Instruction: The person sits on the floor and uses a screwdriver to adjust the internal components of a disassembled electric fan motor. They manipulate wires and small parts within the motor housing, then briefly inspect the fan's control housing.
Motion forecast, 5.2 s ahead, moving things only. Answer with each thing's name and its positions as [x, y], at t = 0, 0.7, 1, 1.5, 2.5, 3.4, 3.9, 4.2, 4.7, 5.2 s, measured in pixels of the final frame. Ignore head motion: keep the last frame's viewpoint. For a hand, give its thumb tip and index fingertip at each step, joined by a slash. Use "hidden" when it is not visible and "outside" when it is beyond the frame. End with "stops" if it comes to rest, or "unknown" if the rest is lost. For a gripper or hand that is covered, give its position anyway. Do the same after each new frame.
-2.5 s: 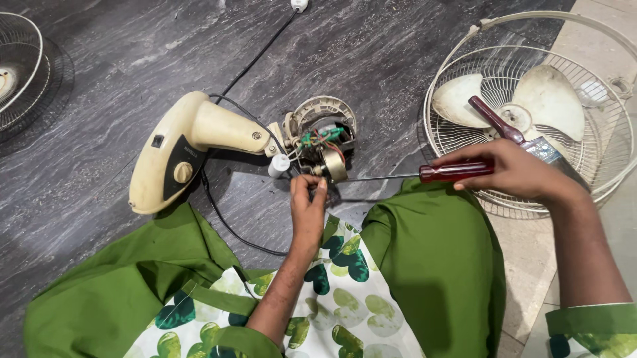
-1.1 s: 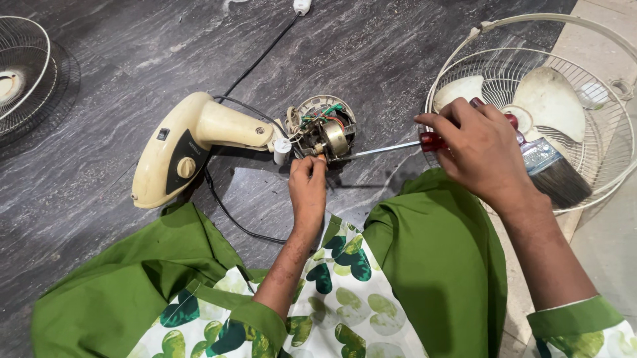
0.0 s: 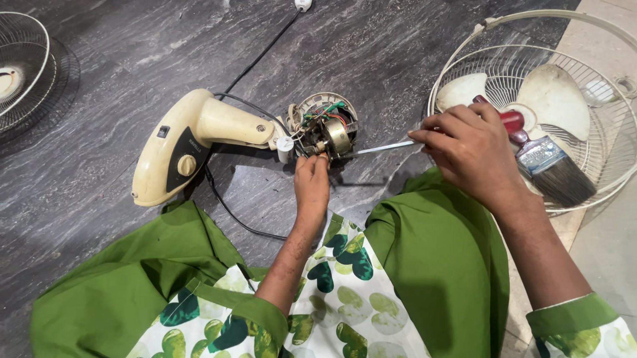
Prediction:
red-handled screwdriver: [438, 137] [439, 128] [437, 128] [441, 123] [436, 138] [436, 137] [436, 139] [436, 136] [436, 144] [434, 148]
right hand: [423, 148]/[415, 135] [423, 142]/[407, 131] [421, 141]/[404, 132] [416, 131]/[407, 129] [419, 139]/[410, 141] [412, 137]/[412, 142] [411, 139]/[414, 144] [410, 136]/[416, 142] [423, 144]/[412, 143] [427, 149]/[414, 143]

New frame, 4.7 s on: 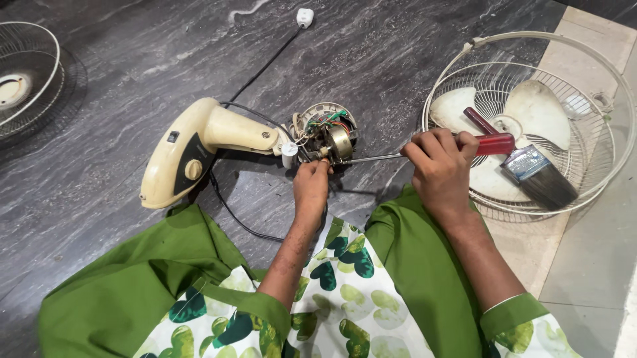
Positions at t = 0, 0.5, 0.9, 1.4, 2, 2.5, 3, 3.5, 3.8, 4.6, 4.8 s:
red-handled screwdriver: [430, 152] [428, 157] [427, 161] [427, 158] [425, 159] [443, 159] [442, 151] [442, 145] [445, 135] stops
left hand: [324, 160]/[327, 171] [328, 159]/[326, 159] [327, 153]/[328, 161] [330, 155]/[327, 159] [320, 156]/[324, 161] [318, 163]/[323, 166] [319, 187]/[323, 188] [325, 192]/[325, 191] stops
right hand: [418, 152]/[408, 151] [422, 157]/[409, 152] [420, 161]/[409, 156] [419, 158]/[409, 154] [420, 155]/[410, 153] [427, 164]/[421, 151] [440, 144]/[428, 136] [427, 152]/[420, 134] [426, 158]/[415, 135] [409, 181]/[405, 165] [409, 181]/[406, 165]

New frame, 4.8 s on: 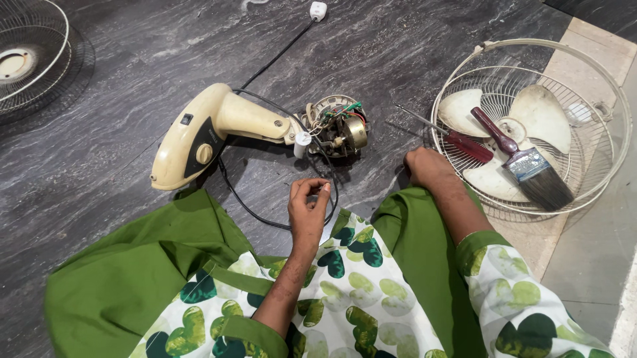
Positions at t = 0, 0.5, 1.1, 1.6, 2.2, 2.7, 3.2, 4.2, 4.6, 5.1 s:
left hand: [329, 187]/[328, 185] [328, 185]/[328, 183] [325, 188]/[324, 187] [323, 187]/[322, 185] [331, 166]/[329, 162] [333, 161]/[330, 156] stops
right hand: [411, 180]/[408, 164] [391, 161]/[391, 151] [368, 137]/[376, 136] [422, 130]/[419, 126] [365, 158]/[367, 151] [349, 159]/[347, 149] [343, 159]/[343, 153] stops

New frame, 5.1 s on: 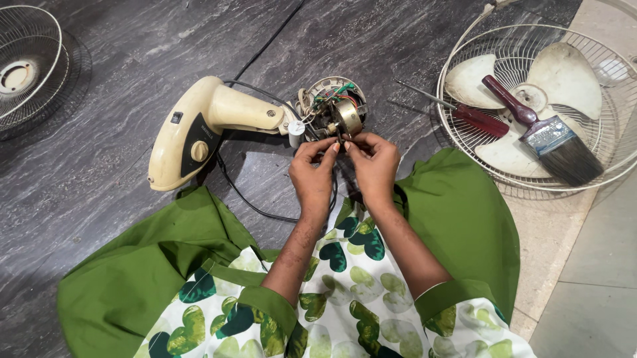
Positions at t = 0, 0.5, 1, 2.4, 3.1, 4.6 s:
left hand: [336, 146]/[334, 139] [338, 146]/[335, 139] [333, 142]/[332, 136] [335, 145]/[333, 136] [336, 142]/[335, 136] [334, 196]/[332, 186]
right hand: [347, 141]/[347, 139] [346, 139]/[349, 134] [346, 146]/[346, 137] [346, 139]/[344, 141] [346, 139]/[343, 142] [360, 199]/[365, 186]

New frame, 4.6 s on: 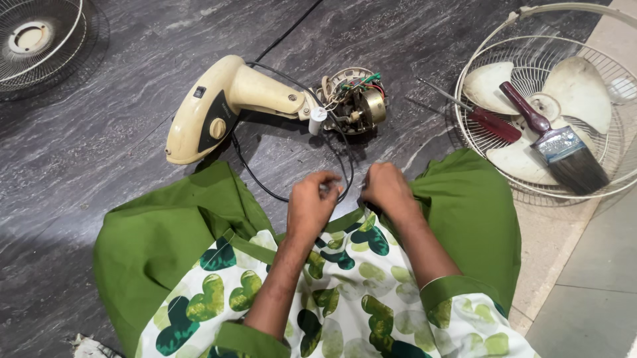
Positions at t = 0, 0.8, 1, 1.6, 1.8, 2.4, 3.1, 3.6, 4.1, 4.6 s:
left hand: [340, 188]/[338, 178] [339, 157]/[342, 155] [337, 156]/[339, 154] [343, 137]/[343, 132] [340, 140]/[340, 134] [343, 141]/[343, 135] [346, 143]/[344, 135] [342, 142]/[340, 136] [345, 148]/[337, 144] [344, 141]/[328, 139]
right hand: [363, 194]/[370, 182] [350, 158]/[351, 151] [347, 159]/[349, 151] [364, 141]/[365, 138] [361, 142]/[361, 137] [359, 144]/[357, 137] [357, 144]/[356, 137] stops

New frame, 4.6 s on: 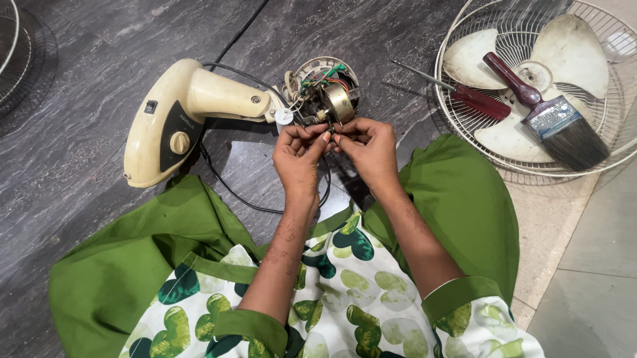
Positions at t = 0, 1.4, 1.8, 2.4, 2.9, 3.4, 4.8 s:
left hand: [325, 134]/[308, 134] [325, 135]/[322, 126] stops

